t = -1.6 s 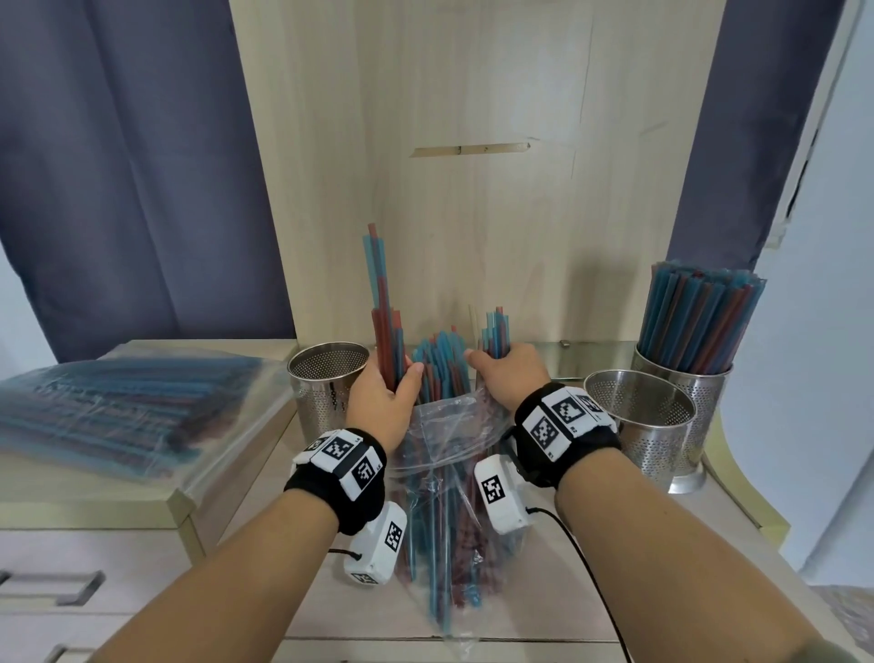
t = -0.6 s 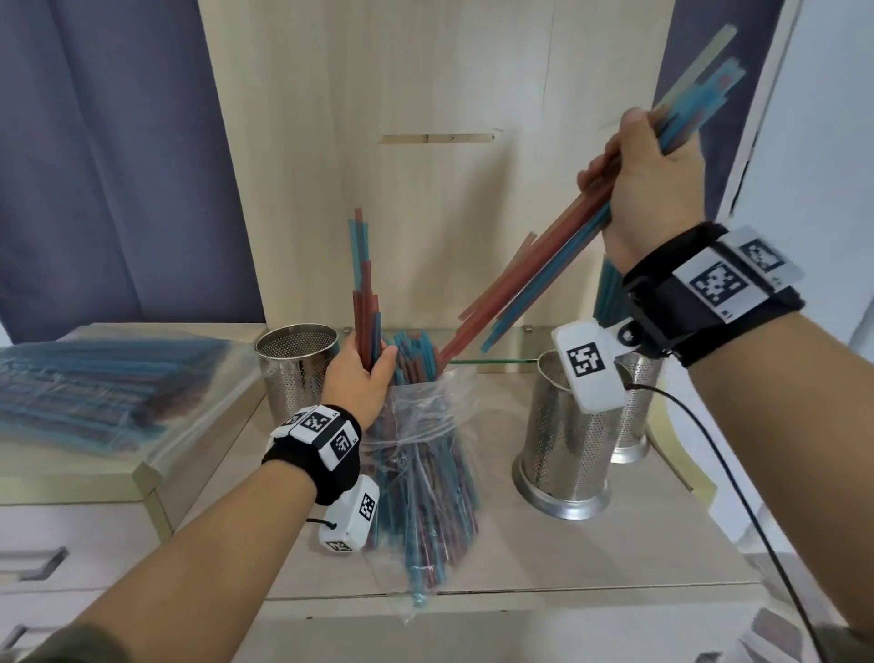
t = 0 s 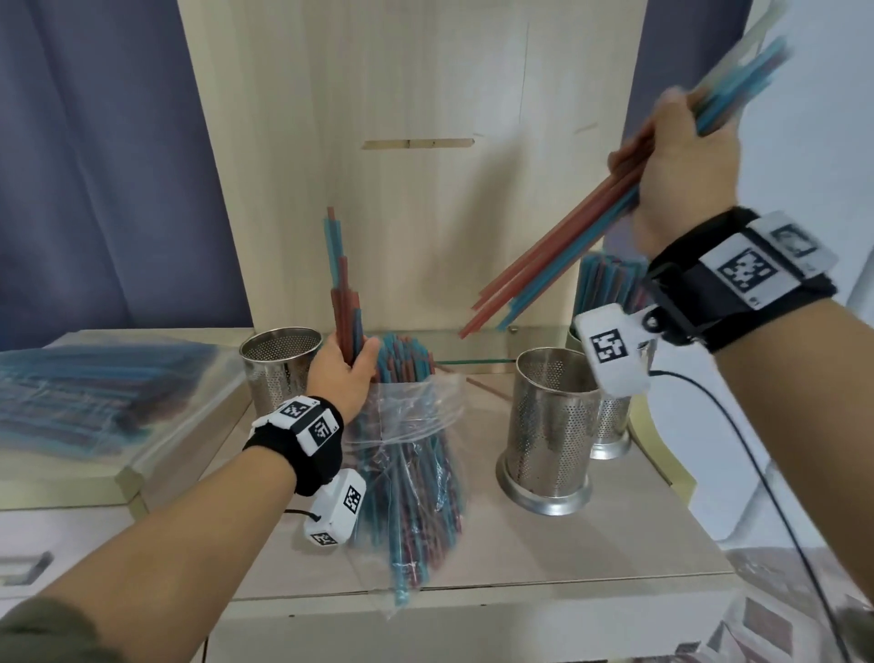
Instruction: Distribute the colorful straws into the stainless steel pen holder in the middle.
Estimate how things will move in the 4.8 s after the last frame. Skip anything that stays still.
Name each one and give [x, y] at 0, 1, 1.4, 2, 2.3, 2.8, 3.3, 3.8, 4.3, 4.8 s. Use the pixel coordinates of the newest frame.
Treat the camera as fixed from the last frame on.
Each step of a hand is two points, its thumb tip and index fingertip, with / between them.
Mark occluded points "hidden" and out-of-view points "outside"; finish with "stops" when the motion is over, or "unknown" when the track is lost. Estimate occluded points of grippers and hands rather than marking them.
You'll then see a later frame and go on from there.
bunch of red and blue straws: [615, 191] [593, 329] [567, 359] [601, 366] [601, 366] [601, 366] hidden hidden hidden hidden
bunch of red and blue straws: [347, 331] [347, 207] [391, 182] [502, 260] [526, 298] [538, 351] hidden hidden hidden hidden
single red straw: [481, 387] [481, 387] [481, 387] [481, 387] [481, 387] [481, 387] [481, 387] [502, 386] [431, 249] [384, 311]
left hand: [374, 334]/[364, 341] [371, 175]/[369, 190] [410, 135]/[412, 158] [529, 229]/[521, 243] [571, 306]/[549, 293] [571, 318]/[531, 271] [507, 373]/[498, 367] [490, 384]/[490, 373] [411, 301]/[415, 299] [395, 343]/[389, 357]
right hand: [670, 98]/[667, 111] [557, 260]/[559, 270] [540, 306]/[547, 320] [552, 420]/[566, 350] [552, 424]/[570, 353] [550, 425]/[581, 357] [566, 424]/[597, 360] [570, 426]/[600, 357] [569, 423]/[592, 350] [430, 430]/[432, 396]

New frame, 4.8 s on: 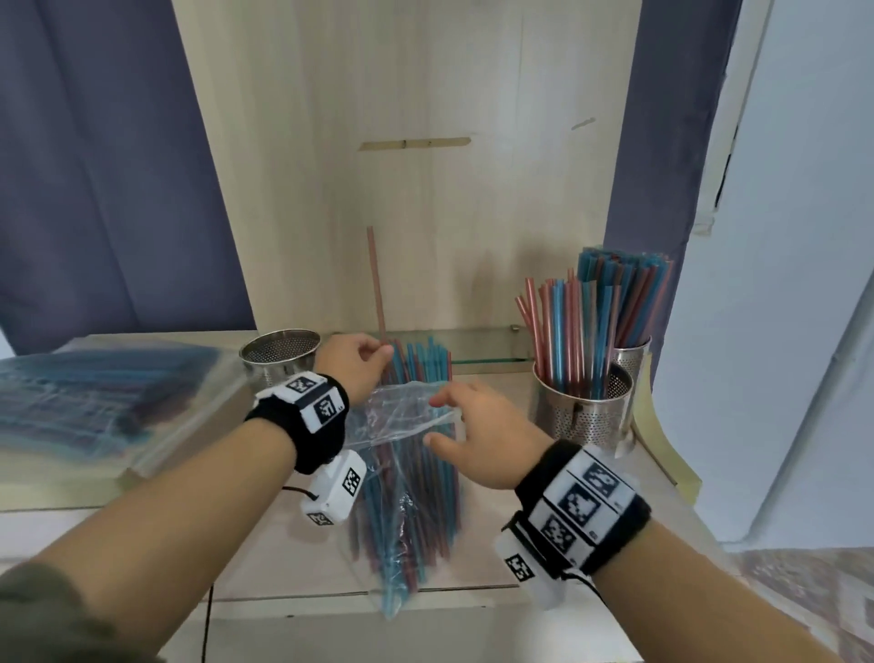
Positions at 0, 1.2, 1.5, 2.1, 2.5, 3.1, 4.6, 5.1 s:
clear plastic straw bag: [403, 485] [398, 490] [402, 487] [388, 437] [391, 454] [394, 457] [387, 449] [388, 449]
bunch of mostly blue straws: hidden hidden hidden hidden [421, 345] [424, 353] [430, 311] [432, 289]
left hand: [392, 344]/[387, 358] [397, 422]/[328, 386] [411, 432]/[334, 373] [406, 387]/[330, 311] [406, 406]/[339, 357] stops
right hand: [425, 431]/[428, 397] [398, 355]/[416, 356] [400, 381]/[462, 370] [420, 340]/[431, 308] [403, 333]/[430, 319] [394, 362]/[416, 364] [409, 294]/[410, 298] [406, 257]/[415, 256]

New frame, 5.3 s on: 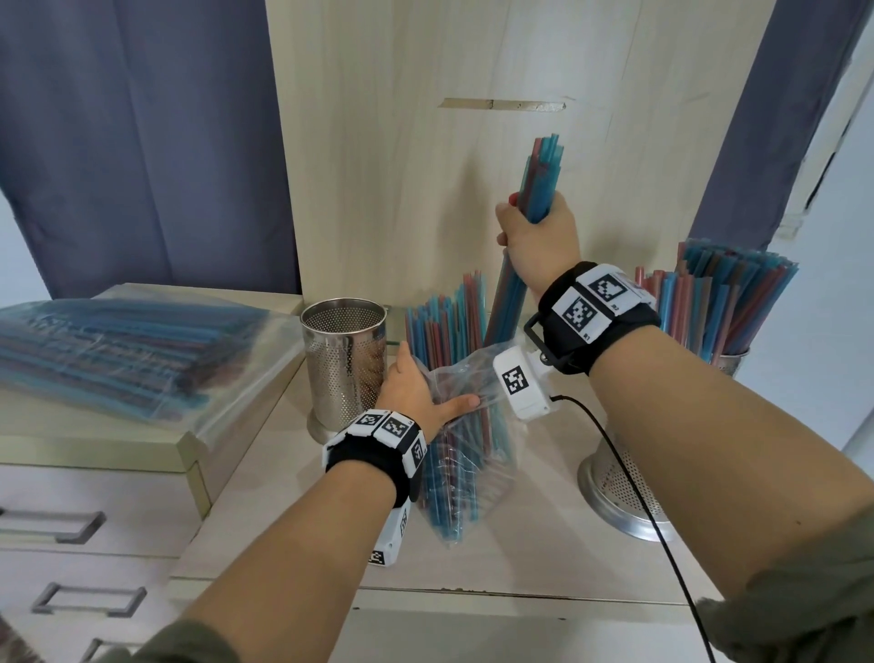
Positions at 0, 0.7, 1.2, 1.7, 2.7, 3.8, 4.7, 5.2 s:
clear plastic straw bag: [464, 440] [473, 444] [489, 438] [489, 439] [523, 455] stops
bunch of mostly blue straws: [524, 243] [706, 204] [608, 357] [582, 380] [568, 384] outside [697, 357] [697, 357]
bunch of red and blue straws: hidden hidden hidden [424, 351] [433, 295] [488, 142] [651, 193] [658, 221]
left hand: [476, 398]/[395, 341] [478, 398]/[397, 339] [445, 327]/[433, 379] [456, 352]/[403, 334] [451, 269]/[459, 289] outside/[487, 3] [668, 40]/[650, 68] [674, 87]/[654, 115]
right hand: [505, 203]/[513, 200] [697, 140]/[703, 145] [582, 289]/[595, 287] [557, 318]/[572, 312] [545, 324]/[553, 315] outside [695, 264]/[722, 225] [741, 367]/[760, 342]

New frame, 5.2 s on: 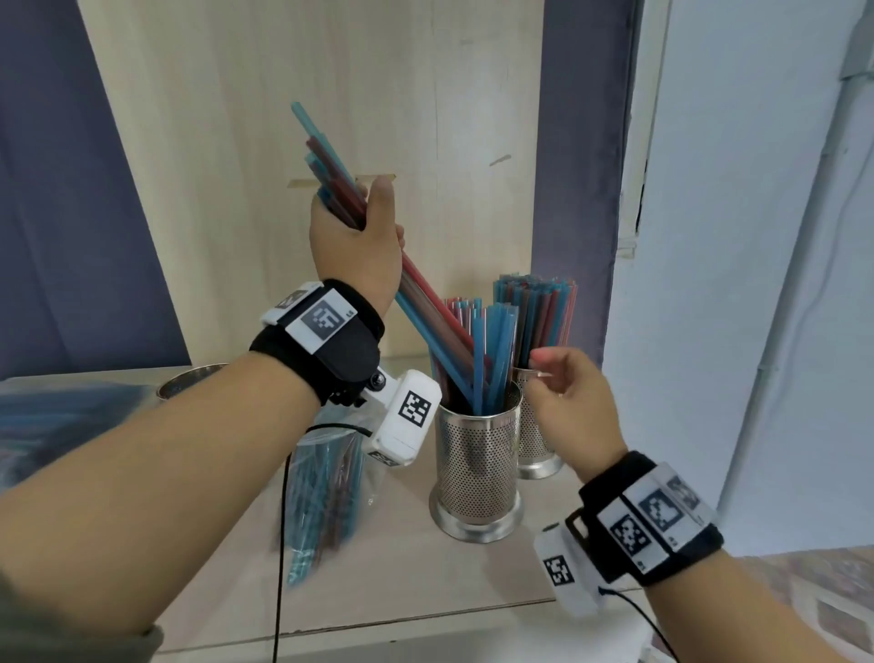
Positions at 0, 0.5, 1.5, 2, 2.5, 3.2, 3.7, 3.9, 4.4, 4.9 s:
bunch of red and blue straws: [399, 273] [426, 340] [420, 383] hidden hidden hidden hidden hidden hidden hidden
bunch of mostly blue straws: hidden hidden hidden hidden [320, 412] [307, 429] [286, 395] [274, 388] [275, 410] [273, 401]
left hand: [379, 175]/[369, 196] [435, 275]/[426, 281] [408, 315]/[402, 265] [443, 343]/[380, 274] [338, 381]/[298, 372] [339, 394]/[303, 410] [301, 352]/[285, 340] [291, 333]/[271, 324] [290, 369]/[269, 348] [286, 375]/[263, 350]
right hand: [525, 379]/[530, 356] [440, 425]/[488, 362] [417, 439]/[463, 380] [416, 443]/[462, 381] [414, 429]/[463, 372] [416, 427]/[463, 370] [419, 418]/[468, 365] [419, 415]/[472, 363] [353, 383]/[367, 355] [319, 397]/[356, 415]

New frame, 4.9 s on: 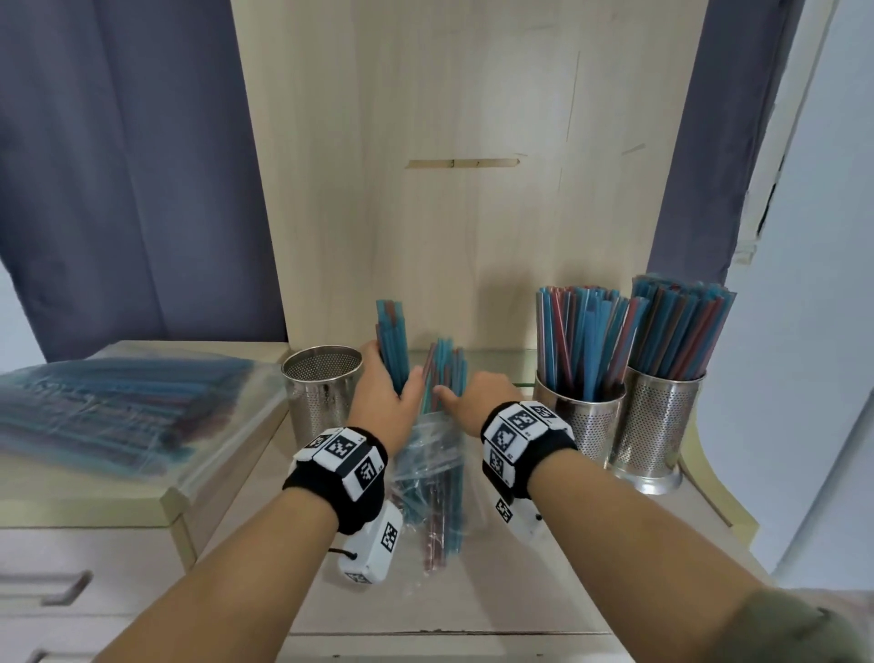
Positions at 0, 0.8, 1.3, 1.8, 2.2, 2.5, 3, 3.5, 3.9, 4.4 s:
bunch of mostly blue straws: [400, 390] [400, 395] [403, 400] [382, 315] [346, 359] [346, 380] [356, 390] [359, 396] [367, 394] [367, 394]
bunch of red and blue straws: [445, 417] [466, 396] [613, 244] [639, 276] [448, 405] [446, 418] [426, 422] [446, 408] [504, 325] [452, 354]
left hand: [416, 365]/[390, 337] [414, 362]/[391, 336] [418, 360]/[397, 341] [385, 267]/[372, 256] [353, 320]/[334, 316] [355, 345]/[337, 335] [367, 362]/[351, 347] [373, 363]/[355, 346] [381, 360]/[363, 342] [383, 363]/[364, 344]
right hand: [436, 388]/[471, 410] [448, 371]/[447, 380] [593, 179]/[601, 218] [629, 206]/[630, 242] [422, 353]/[424, 356] [414, 362]/[428, 370] [388, 391]/[413, 377] [422, 357]/[424, 355] [505, 269]/[511, 266] [429, 314]/[442, 296]

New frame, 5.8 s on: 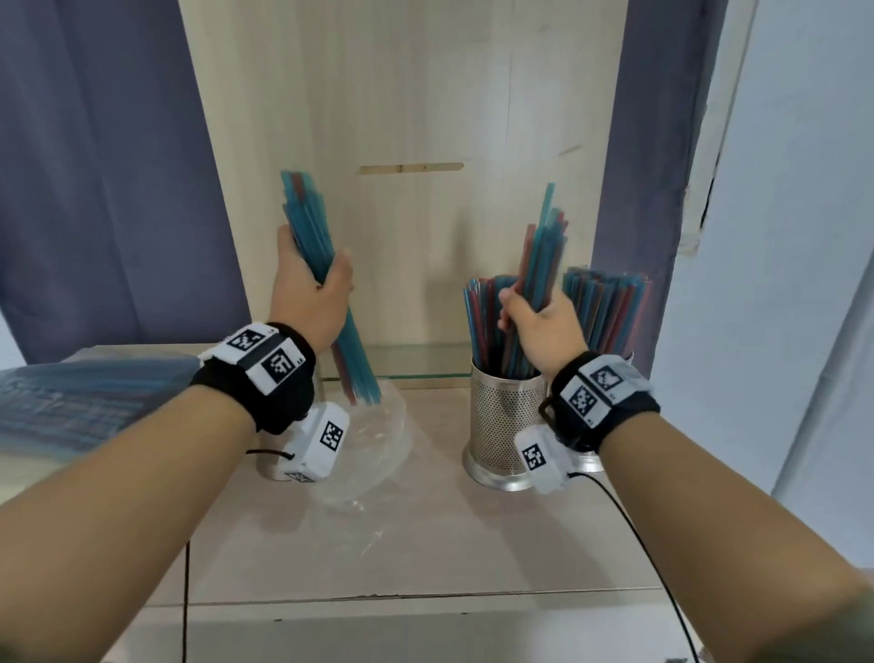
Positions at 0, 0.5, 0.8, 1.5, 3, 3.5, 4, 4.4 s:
bunch of mostly blue straws: [329, 287] [351, 233] [383, 217] [444, 261] [483, 338] [491, 337] [485, 357] [485, 357]
bunch of red and blue straws: [530, 301] [510, 333] [517, 343] hidden hidden hidden hidden hidden
left hand: [340, 243]/[325, 234] [362, 186]/[345, 178] [390, 171]/[376, 162] [451, 216]/[433, 213] [491, 279]/[498, 246] [532, 340]/[511, 240] [527, 338]/[503, 269] [474, 332]/[436, 271]
right hand: [505, 292]/[509, 301] [484, 314]/[514, 282] [520, 334]/[573, 278] [474, 401]/[521, 353] [473, 406]/[525, 358] stops

